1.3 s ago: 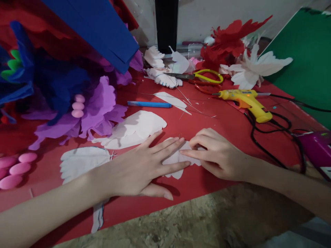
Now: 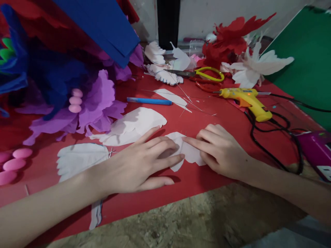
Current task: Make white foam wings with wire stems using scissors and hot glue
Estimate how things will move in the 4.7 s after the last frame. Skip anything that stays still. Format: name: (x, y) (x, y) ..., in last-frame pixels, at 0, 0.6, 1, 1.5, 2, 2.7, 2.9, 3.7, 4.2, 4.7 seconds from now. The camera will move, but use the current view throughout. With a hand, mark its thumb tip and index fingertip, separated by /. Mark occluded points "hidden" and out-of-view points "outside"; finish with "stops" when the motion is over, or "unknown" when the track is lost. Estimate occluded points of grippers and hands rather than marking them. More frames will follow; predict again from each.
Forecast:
white foam wing: (183, 149) (185, 150) (186, 154) (184, 159) (184, 163) (170, 167) (169, 168) (170, 176) (170, 178) (165, 168)
thin white wire: (192, 103) (192, 103) (192, 103) (192, 103) (186, 79) (201, 88) (200, 110) (191, 138) (187, 138) (174, 116)
left hand: (176, 180)/(182, 160) (174, 176)/(184, 161) (185, 185)/(183, 150) (182, 183)/(182, 151) (178, 176)/(183, 152) (162, 155)/(177, 153) (157, 152)/(177, 151) (170, 162)/(185, 156) (175, 177)/(189, 179) (150, 140)/(171, 137)
right hand: (198, 148)/(182, 140) (200, 152)/(182, 150) (204, 126)/(197, 128) (199, 108)/(197, 112) (210, 91)/(206, 94) (250, 79)/(240, 84) (249, 82)/(241, 89) (223, 82)/(219, 87) (216, 84)/(214, 88) (206, 97)/(200, 105)

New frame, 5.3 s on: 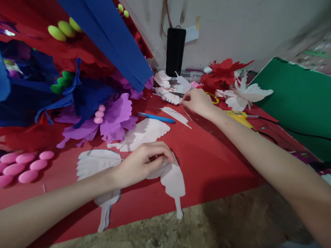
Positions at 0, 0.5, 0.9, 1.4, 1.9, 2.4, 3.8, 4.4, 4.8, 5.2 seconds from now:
white foam wing: (171, 174) (177, 163) (175, 179) (175, 183) (177, 180) (177, 181) (176, 183) (174, 171) stops
thin white wire: (187, 114) (179, 96) (183, 150) (186, 174) (184, 176) (183, 174) (184, 173) (187, 149) (189, 147) (197, 166)
left hand: (164, 156)/(173, 167) (169, 159)/(175, 155) (170, 169)/(182, 170) (174, 180)/(181, 189) (173, 182)/(184, 197) (173, 184)/(184, 198) (172, 172)/(184, 178) (185, 149)/(185, 155) (184, 152)/(187, 154) (184, 165)/(188, 172)
right hand: (183, 104)/(182, 105) (189, 99)/(188, 99) (196, 132)/(195, 135) (191, 162)/(193, 164) (191, 162)/(196, 164) (189, 158)/(189, 163) (190, 153)/(189, 159) (196, 145)/(191, 148) (196, 147)/(191, 151) (211, 101)/(204, 98)

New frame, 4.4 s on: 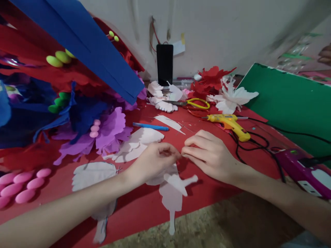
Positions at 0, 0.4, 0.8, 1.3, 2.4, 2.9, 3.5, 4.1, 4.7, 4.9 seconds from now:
red and yellow scissors: (186, 104) (186, 104) (186, 104) (187, 101) hidden hidden (183, 147) (185, 146) (193, 97) (185, 97)
thin white wire: (180, 156) (181, 154) (189, 172) (189, 182) (163, 131) (172, 140) (169, 138) (169, 140) (171, 146) (171, 147)
left hand: (178, 157)/(179, 162) (177, 159)/(180, 161) (178, 172)/(181, 179) (175, 182)/(178, 190) (163, 133)/(163, 138) (170, 143)/(171, 149) (167, 139)/(167, 146) (169, 140)/(163, 151) (173, 145)/(169, 152) (173, 146)/(170, 152)
right hand: (186, 152)/(183, 155) (187, 154)/(183, 158) (201, 107)/(195, 105) (192, 106)/(183, 99) unknown

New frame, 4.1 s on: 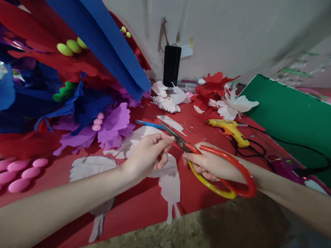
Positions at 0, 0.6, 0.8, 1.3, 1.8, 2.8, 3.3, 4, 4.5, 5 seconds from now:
red and yellow scissors: (187, 147) (197, 100) (188, 100) (182, 106) stops
white foam wing: (169, 179) (169, 179) (169, 179) (169, 179) (169, 179) (171, 181) (171, 176) (172, 179) (180, 172) (179, 171)
thin white wire: (173, 140) (175, 145) (175, 147) (176, 147) (174, 144) (190, 175) (187, 168) (187, 173) (185, 175) (184, 170)
left hand: (172, 140)/(167, 150) (177, 145)/(173, 151) (176, 146)/(173, 151) (174, 148)/(175, 150) (174, 144)/(173, 137) (171, 169)/(177, 174) (181, 179)/(176, 172) (169, 164)/(175, 172) (170, 166)/(176, 165) (170, 166)/(176, 163)
right hand: (184, 157)/(194, 166) (196, 110)/(194, 104) (194, 105)/(187, 100) (184, 110)/(183, 106) (181, 138)/(176, 143) (197, 161)/(196, 169) (193, 159)/(192, 164) (193, 161)/(191, 168) (192, 154)/(187, 156) (183, 180)/(186, 154)

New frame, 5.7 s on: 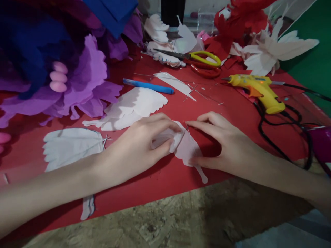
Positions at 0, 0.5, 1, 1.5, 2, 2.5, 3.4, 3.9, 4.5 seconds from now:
white foam wing: (184, 145) (184, 145) (185, 146) (185, 147) (188, 150) stops
thin white wire: (188, 138) (192, 140) (192, 142) (192, 143) (193, 144) (194, 147) (191, 149) (190, 149) (193, 151)
left hand: (172, 138)/(182, 134) (170, 138)/(182, 133) (168, 138)/(181, 134) (174, 141)/(184, 143) (174, 146)/(184, 154) (174, 147)/(185, 155) (176, 147)/(187, 147) (176, 148)/(187, 148) (176, 145)/(187, 154)
right hand: (184, 158)/(183, 126) (195, 153)/(184, 126) (193, 159)/(183, 126) (192, 159)/(183, 126) (197, 150)/(184, 126) (195, 152)/(185, 127) (191, 151)/(187, 130) (191, 150)/(185, 131) (205, 157)/(197, 157)

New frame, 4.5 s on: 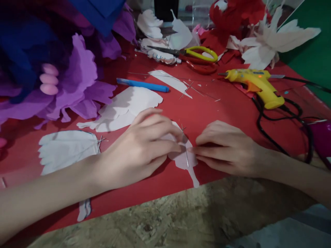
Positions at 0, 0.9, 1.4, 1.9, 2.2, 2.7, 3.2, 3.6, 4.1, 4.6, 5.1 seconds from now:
yellow hot glue gun: (257, 81) (257, 81) (257, 81) (257, 81) (257, 79) (285, 55) (251, 84) (234, 112) (229, 118) (229, 117) (234, 109)
left hand: (170, 145)/(182, 153) (189, 166)/(186, 129) (190, 167)/(184, 131) (190, 165)/(185, 133) (190, 166)/(187, 138) (190, 166)/(185, 136) (189, 163)/(182, 133) (188, 166)/(181, 139) (188, 167)/(182, 138) stops
right hand: (200, 156)/(192, 156) (201, 159)/(191, 156) (201, 160)/(195, 156) (268, 89)/(268, 82) (257, 94)/(261, 90) (273, 82)/(285, 69) (232, 121)/(250, 100) (225, 132)/(256, 124) (229, 135)/(260, 131) (231, 129)/(260, 132) (233, 124)/(265, 128)

